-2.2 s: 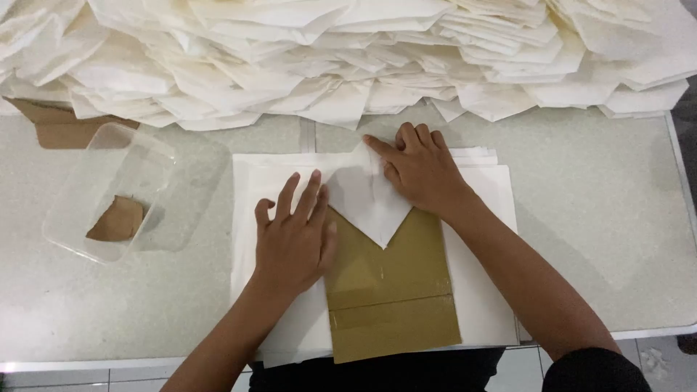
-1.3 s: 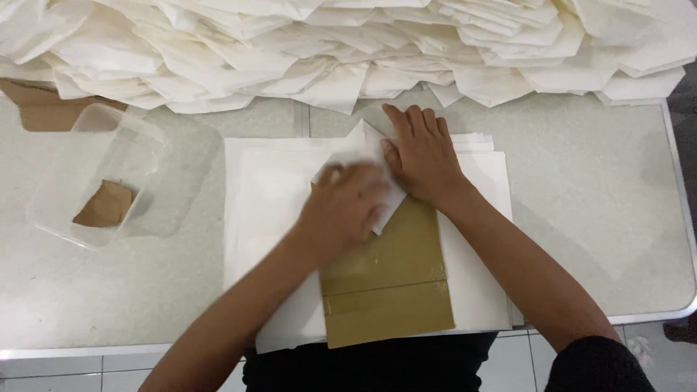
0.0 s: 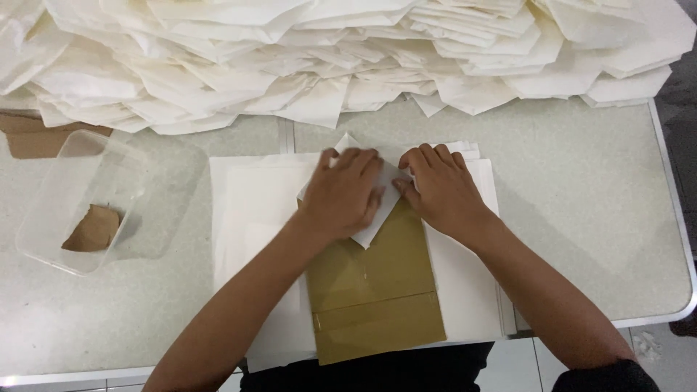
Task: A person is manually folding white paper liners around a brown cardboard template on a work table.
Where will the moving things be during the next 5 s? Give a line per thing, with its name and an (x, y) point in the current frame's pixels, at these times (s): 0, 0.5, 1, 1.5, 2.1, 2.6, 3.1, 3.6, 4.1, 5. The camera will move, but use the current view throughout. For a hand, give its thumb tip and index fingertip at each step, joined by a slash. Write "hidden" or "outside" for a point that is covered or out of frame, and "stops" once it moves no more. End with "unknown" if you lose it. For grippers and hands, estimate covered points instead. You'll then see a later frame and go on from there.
white paper liner: (367, 194) (357, 191) (354, 191) (355, 186) (352, 186) (360, 196) (363, 200) (365, 201) stops
left hand: (377, 194)/(378, 168) (331, 172)/(324, 151) (333, 170)/(329, 155) (336, 163)/(348, 133) (326, 160)/(326, 149) (331, 158)/(338, 156) (351, 172)/(348, 176) (355, 205)/(350, 201) (359, 206)/(344, 183) (354, 205)/(358, 193)
right hand: (403, 184)/(405, 170) (377, 177)/(379, 152) (371, 177)/(377, 156) (372, 176)/(362, 148) (368, 155)/(357, 142) (363, 168)/(354, 148) (360, 152)/(353, 150) (361, 165)/(355, 163) (366, 187)/(362, 187) (361, 200)/(357, 164)

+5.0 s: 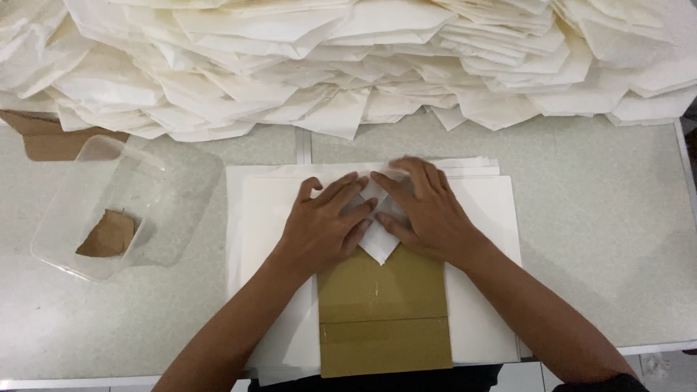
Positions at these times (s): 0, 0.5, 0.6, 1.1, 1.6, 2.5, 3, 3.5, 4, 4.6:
brown cardboard template: (382, 289) (382, 289) (382, 289) (382, 289) (382, 289) (382, 289) (382, 289) (383, 285) (384, 284) (381, 275)
white paper liner: (379, 220) (380, 215) (382, 215) (378, 207) (376, 202) (377, 201) (378, 189) (377, 182) (381, 182) (374, 177)
left hand: (370, 219)/(374, 206) (369, 217)/(373, 204) (366, 221)/(371, 207) (366, 235)/(361, 230) (363, 214)/(363, 209) (369, 225)/(371, 208) (353, 189)/(364, 183) (365, 196)/(355, 184) (366, 188)/(359, 174) (360, 159)/(372, 171)
right hand: (377, 214)/(374, 177) (397, 197)/(404, 179) (396, 198)/(404, 179) (399, 232)/(398, 228) (393, 211)/(398, 208) (378, 233)/(378, 205) (400, 188)/(391, 181) (388, 195)/(397, 181) (390, 187)/(397, 174) (383, 151)/(389, 177)

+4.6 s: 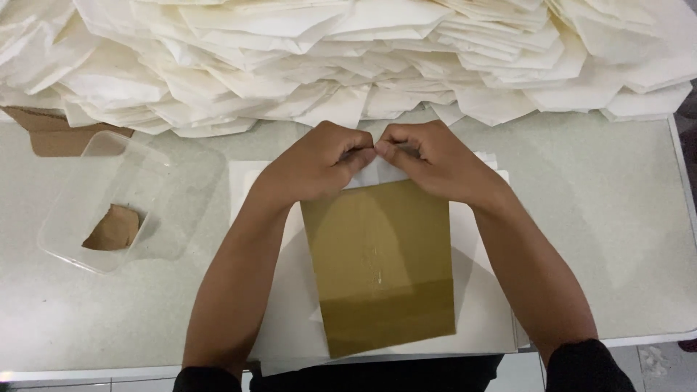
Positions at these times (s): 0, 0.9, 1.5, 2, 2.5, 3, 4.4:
brown cardboard template: (381, 264) (410, 159) (442, 220) (388, 228) (388, 228) (388, 228) (379, 216)
white paper liner: (375, 171) (294, 113) (350, 247) (357, 219) hidden outside hidden
left hand: (361, 154)/(372, 165) (246, 99)/(228, 112) (347, 172)/(352, 172) (328, 155)/(320, 179) unknown
right hand: (383, 145)/(389, 170) (444, 103)/(457, 98) (452, 105)/(382, 151) (403, 151)/(396, 169) outside outside (430, 158)/(441, 129)

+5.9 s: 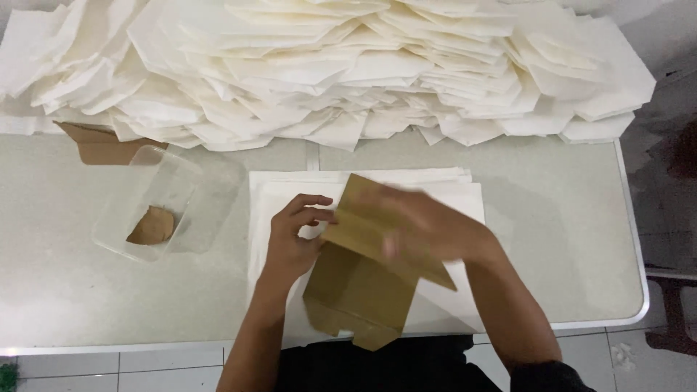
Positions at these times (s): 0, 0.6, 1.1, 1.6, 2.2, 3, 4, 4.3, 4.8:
brown cardboard template: (372, 265) (377, 234) (372, 234) (373, 235) (376, 234) (360, 218) (361, 199) stops
left hand: (337, 231)/(336, 223) (315, 210)/(294, 186) (307, 218)/(285, 186) (297, 215)/(289, 198) (290, 196)/(289, 197) (286, 189)/(283, 189) (283, 211)/(264, 196) (283, 212)/(262, 200) (284, 214)/(264, 193)
right hand: (359, 245)/(346, 200) (424, 174)/(406, 161) (398, 172)/(384, 161) (399, 172)/(387, 160) (401, 172)/(392, 156) (371, 149)/(368, 127) (434, 204)/(437, 174) (432, 201)/(432, 182) (441, 182)/(441, 176)

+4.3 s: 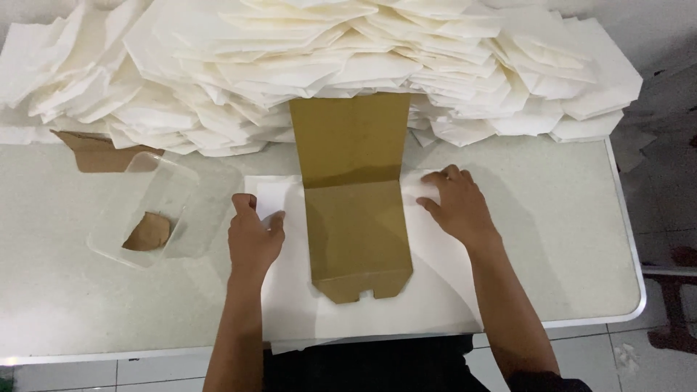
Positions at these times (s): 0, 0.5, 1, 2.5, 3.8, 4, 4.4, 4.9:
brown cardboard template: (354, 201) (354, 201) (354, 201) (362, 178) (359, 153) stops
left hand: (276, 216)/(256, 205) (277, 218)/(256, 198) (286, 212)/(264, 197) (361, 247)/(360, 211) (362, 233)/(360, 211) (357, 230)/(358, 208) (351, 231)/(361, 209) (355, 236)/(368, 216)
right hand: (424, 203)/(424, 184) (431, 183)/(431, 177) (416, 207)/(412, 183) (391, 150)/(404, 137) (400, 217)/(404, 196) (384, 247)/(392, 212) (375, 244)/(374, 211) (369, 237)/(368, 203)

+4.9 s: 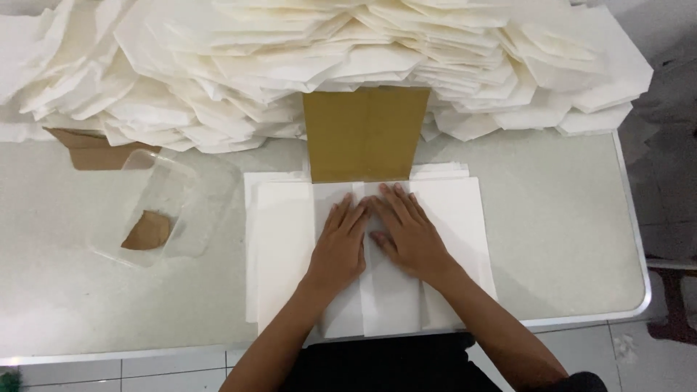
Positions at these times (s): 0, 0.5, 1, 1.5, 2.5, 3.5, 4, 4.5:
brown cardboard template: (363, 148) (363, 148) (363, 148) (363, 148) (363, 148) (363, 148) (361, 146) (363, 188)
left hand: (359, 233)/(371, 213) (361, 229)/(369, 211) (358, 231)/(370, 216) (360, 236)/(372, 216) (319, 198)/(301, 157) (348, 281)/(336, 247) (334, 223)/(334, 182) (341, 217)/(306, 196)
right hand: (373, 235)/(372, 200) (405, 190)/(423, 174) (418, 282)/(426, 267) (419, 325)/(428, 288) (365, 219)/(360, 201) (359, 217)/(356, 200) (364, 212)/(418, 137) (398, 213)/(409, 187)

